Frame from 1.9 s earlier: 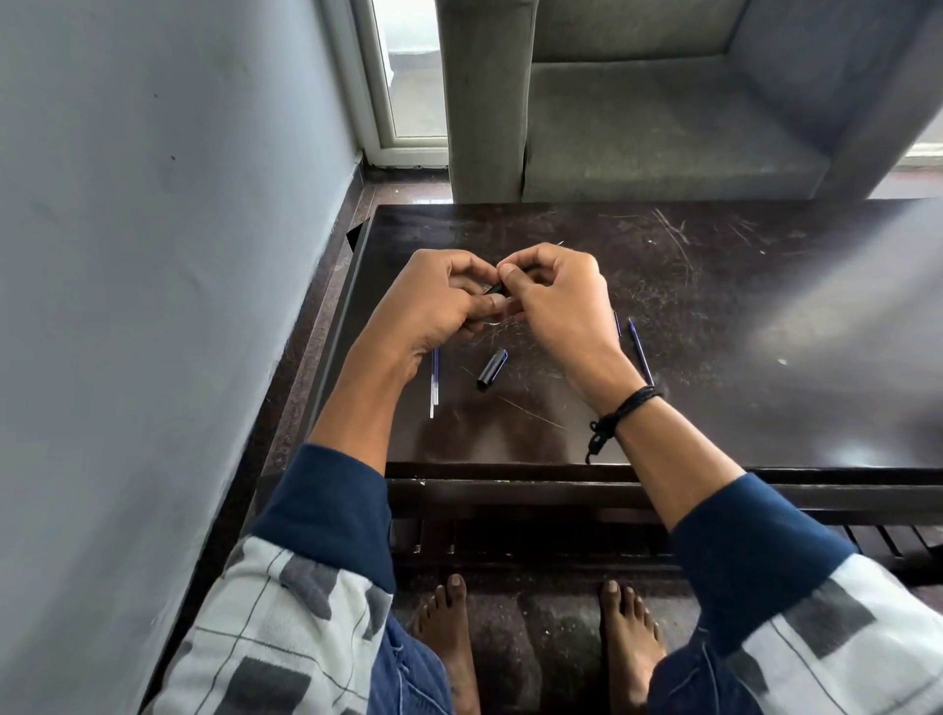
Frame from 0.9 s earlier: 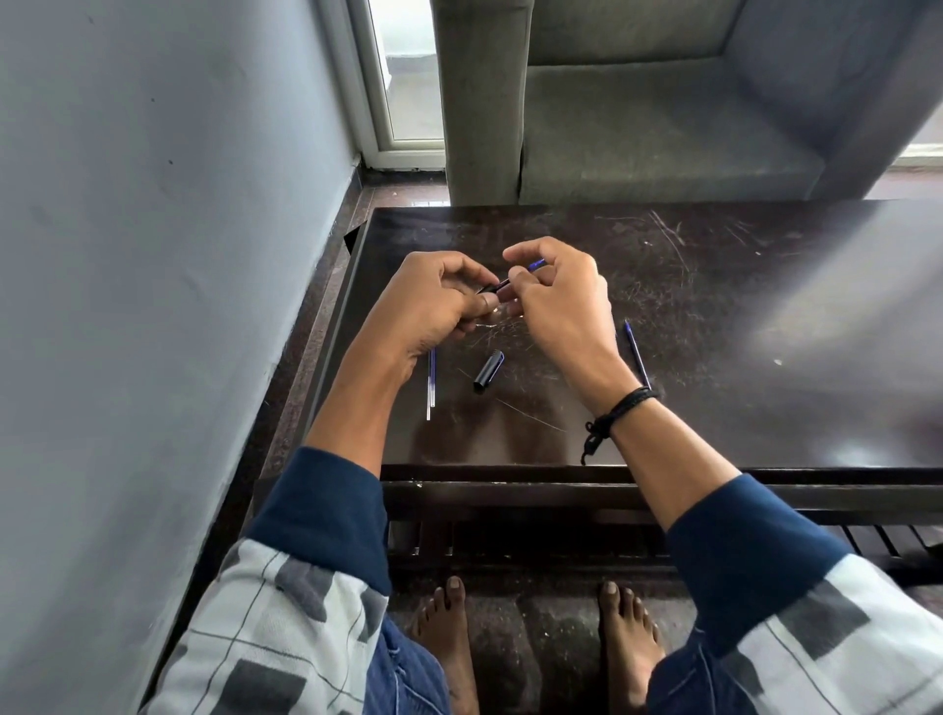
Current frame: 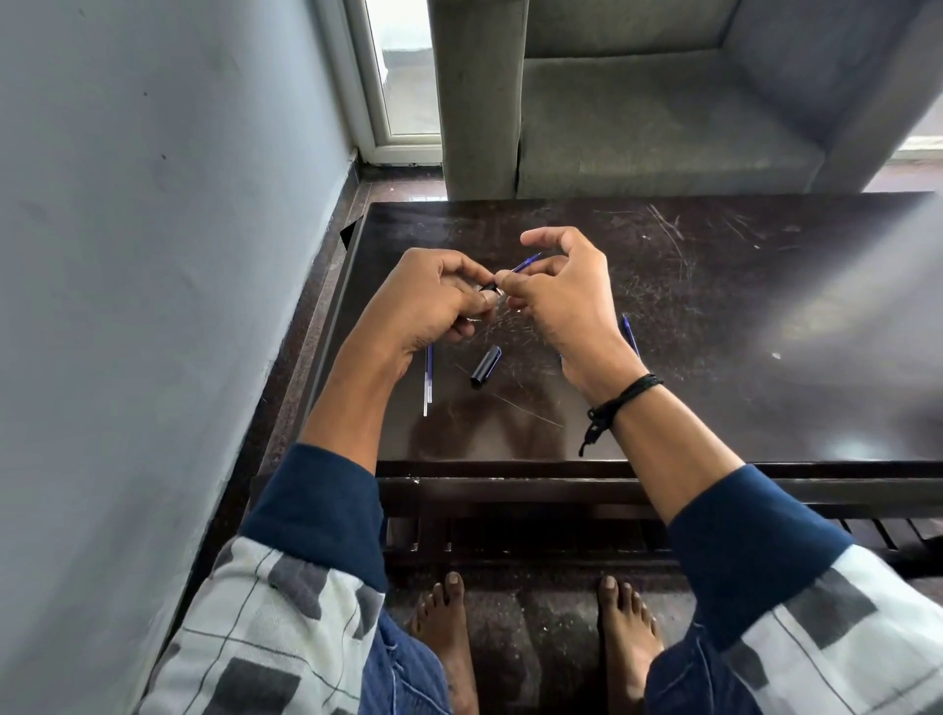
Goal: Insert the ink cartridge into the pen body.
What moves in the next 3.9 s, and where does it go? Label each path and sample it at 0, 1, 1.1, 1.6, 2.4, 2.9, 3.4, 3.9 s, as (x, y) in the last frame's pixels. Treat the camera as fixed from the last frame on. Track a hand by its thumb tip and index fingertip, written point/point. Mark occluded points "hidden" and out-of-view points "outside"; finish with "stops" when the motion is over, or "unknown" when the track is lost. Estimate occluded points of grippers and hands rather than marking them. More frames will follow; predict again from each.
right hand: (494, 277)/(522, 242) (491, 275)/(517, 246) (491, 276)/(515, 248) (488, 276)/(511, 247) (529, 265)/(537, 240) (509, 275)/(539, 242) (504, 280)/(539, 245) (497, 290)/(531, 256)

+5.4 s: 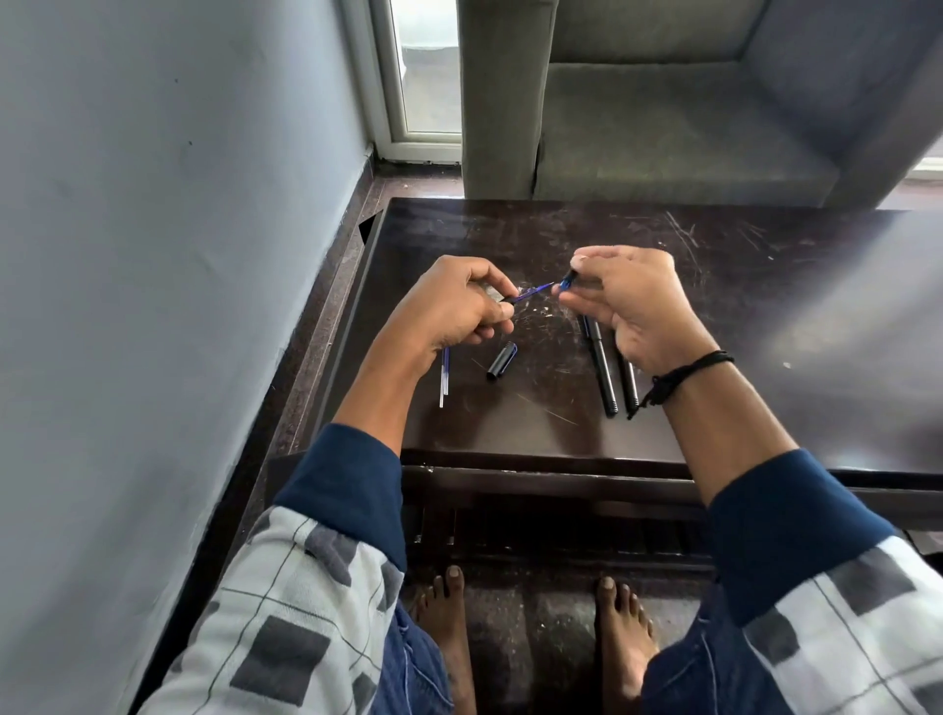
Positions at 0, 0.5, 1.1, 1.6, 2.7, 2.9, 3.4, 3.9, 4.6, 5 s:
black pen barrel: (501, 302) (508, 303) (510, 301) (510, 301) (511, 292) (509, 290) (512, 286) stops
black and blue pen tip section: (569, 279) (567, 277) (535, 290) (531, 293) (531, 285) (528, 285) (531, 281) stops
left hand: (505, 313)/(511, 302) (508, 313)/(514, 302) (515, 310)/(517, 298) (517, 315)/(517, 301) (511, 308)/(516, 294) (509, 308)/(514, 293) (513, 305)/(517, 287) stops
right hand: (575, 265)/(573, 264) (576, 261)/(584, 255) (535, 281)/(554, 271) (531, 283)/(550, 275) (531, 264)/(539, 277) (534, 273)/(536, 281) (533, 258)/(539, 276) (534, 255)/(541, 274) (537, 253)/(545, 269) (538, 251)/(548, 268)

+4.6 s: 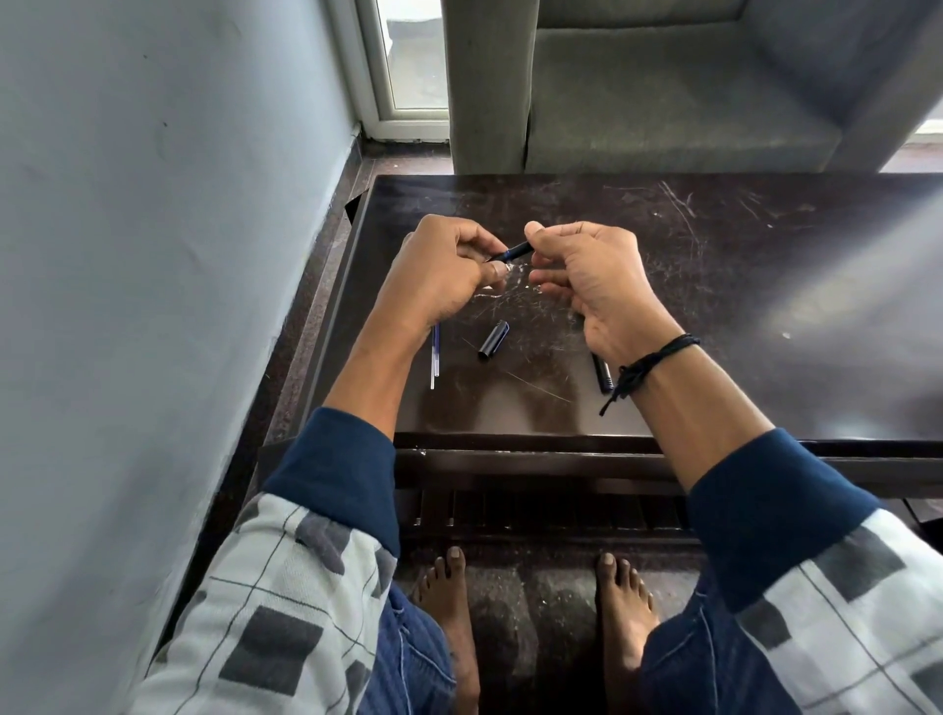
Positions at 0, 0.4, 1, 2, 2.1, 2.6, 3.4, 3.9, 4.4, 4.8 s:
left hand: (505, 273)/(509, 256) (508, 276)/(511, 256) (508, 281)/(508, 258) (516, 280)/(511, 256) (514, 279)/(510, 255) (507, 282)/(506, 260) (505, 289)/(505, 267) stops
right hand: (526, 225)/(534, 241) (527, 223)/(538, 240) (525, 227)/(538, 239) (520, 233)/(526, 243) (519, 232)/(526, 242) (519, 231)/(527, 252) (516, 239)/(528, 254) (517, 237)/(530, 259) (513, 242)/(528, 271) (515, 250)/(528, 272)

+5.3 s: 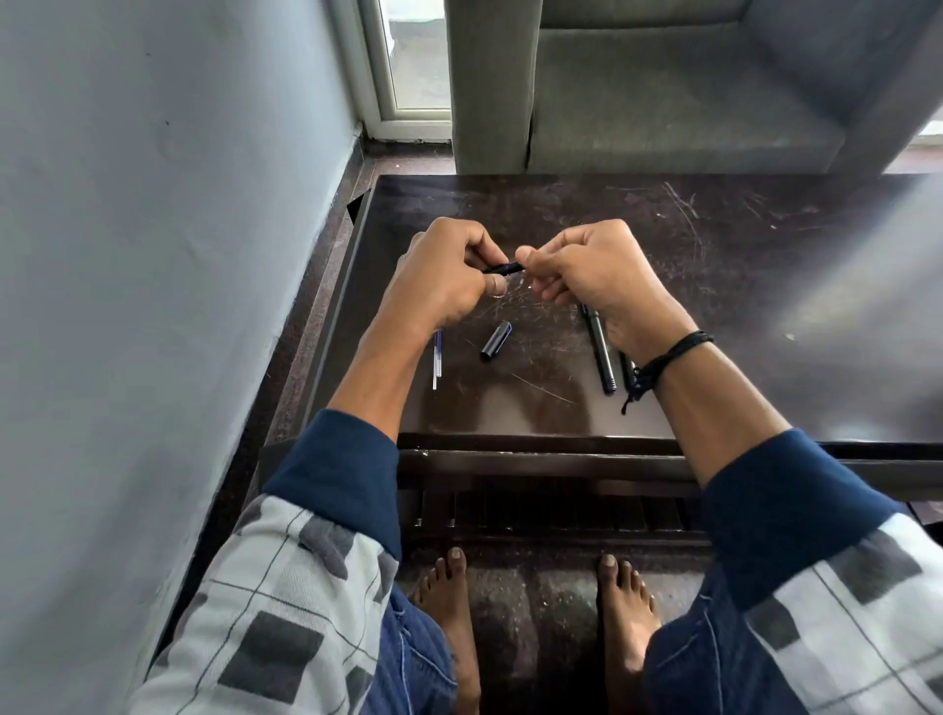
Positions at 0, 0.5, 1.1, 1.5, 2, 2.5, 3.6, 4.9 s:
black pen barrel: (500, 270) (504, 267) (507, 268) (455, 245) (468, 272) (485, 285) (513, 271) (487, 229)
black and blue pen tip section: (517, 267) (525, 263) (530, 266) (480, 232) (491, 265) (507, 281) hidden hidden
black pen cap with blue clip: (497, 341) (497, 341) (497, 341) (497, 341) (518, 333) (539, 282) (544, 261) (527, 226)
left hand: (507, 291)/(506, 271) (509, 291)/(508, 270) (515, 289)/(512, 267) (461, 262)/(454, 242) (467, 286)/(469, 278) (478, 300)/(484, 282) (502, 274)/(500, 277) (439, 233)/(445, 242)
right hand: (517, 250)/(533, 273) (523, 239)/(534, 278) (530, 247)/(539, 275) (529, 256)/(535, 267) (532, 333)/(522, 325) (541, 295)/(539, 280) (542, 272)/(534, 262) (545, 224)/(530, 225)

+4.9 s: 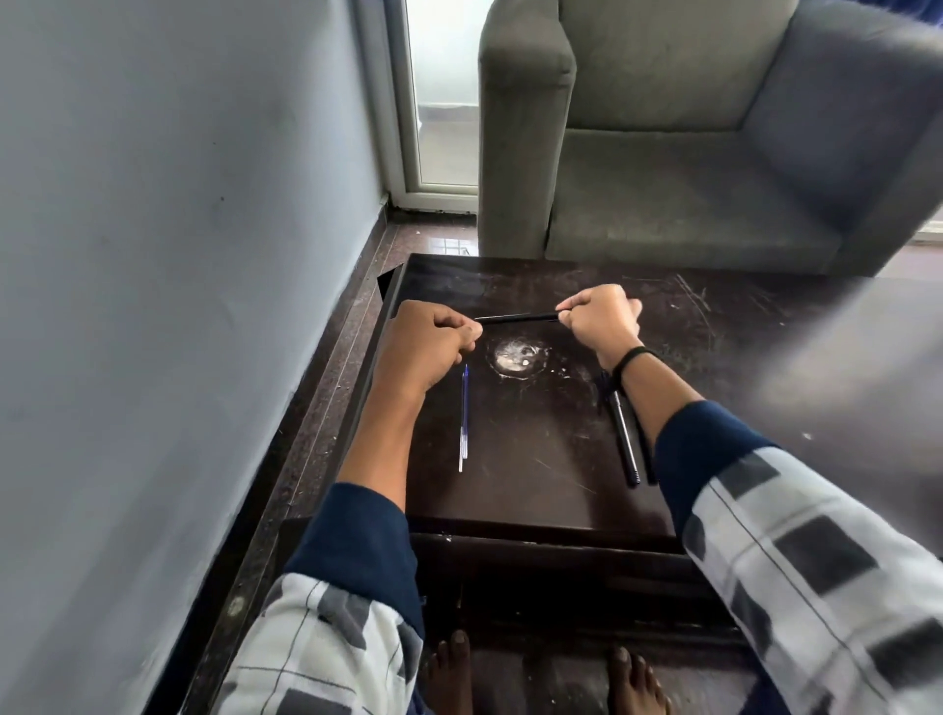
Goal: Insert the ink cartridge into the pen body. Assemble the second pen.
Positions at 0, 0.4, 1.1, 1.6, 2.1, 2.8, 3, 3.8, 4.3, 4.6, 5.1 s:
black pen with blue tip: (623, 439) (623, 439) (623, 434) (584, 418) (567, 392) (555, 392) (591, 389) (611, 366) (588, 354) (589, 361) (582, 371)
black pen cap with blue clip: hidden hidden (609, 390) (550, 377) (540, 383) (533, 383) (520, 374) (544, 443) stops
left hand: (474, 323)/(479, 332) (489, 319)/(492, 328) (500, 328)/(502, 335) (517, 332)/(514, 349) (545, 372)/(546, 368) (534, 370)/(534, 366) (515, 363)/(518, 360) (562, 397)/(561, 412) (595, 372)/(582, 376) (595, 381)/(586, 391) (585, 386)/(585, 399)
right hand: (568, 313)/(555, 313) (556, 316)/(546, 316) (623, 394)/(621, 381) (562, 397)/(555, 383) (553, 386)/(560, 399) (552, 389)/(561, 418) (581, 389)/(581, 407) (619, 331)/(621, 338) (605, 312)/(604, 337) (606, 323)/(598, 345) (595, 331)/(595, 344)

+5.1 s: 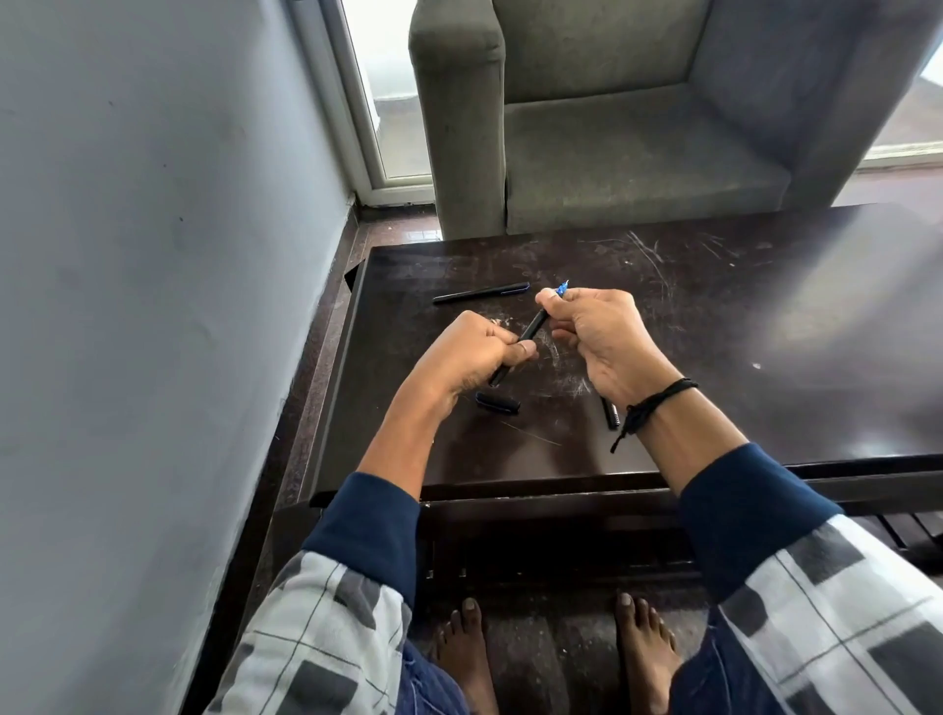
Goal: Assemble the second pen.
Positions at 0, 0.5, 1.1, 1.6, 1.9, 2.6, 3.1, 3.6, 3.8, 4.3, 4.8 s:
black pen with blue tip: (529, 332) (521, 319) (516, 318) (516, 322) stops
left hand: (533, 345)/(536, 357) (503, 338)/(518, 323) (513, 322)/(514, 325) (509, 328)/(511, 328) stops
right hand: (537, 293)/(540, 306) (539, 293)/(536, 299) (526, 306)/(524, 310) (526, 315)/(525, 316) (522, 302)/(526, 322) (526, 318)/(522, 316) (518, 318)/(521, 324) (517, 315)/(520, 323) (514, 305)/(519, 327) (520, 302)/(521, 325) (518, 311)/(522, 327)

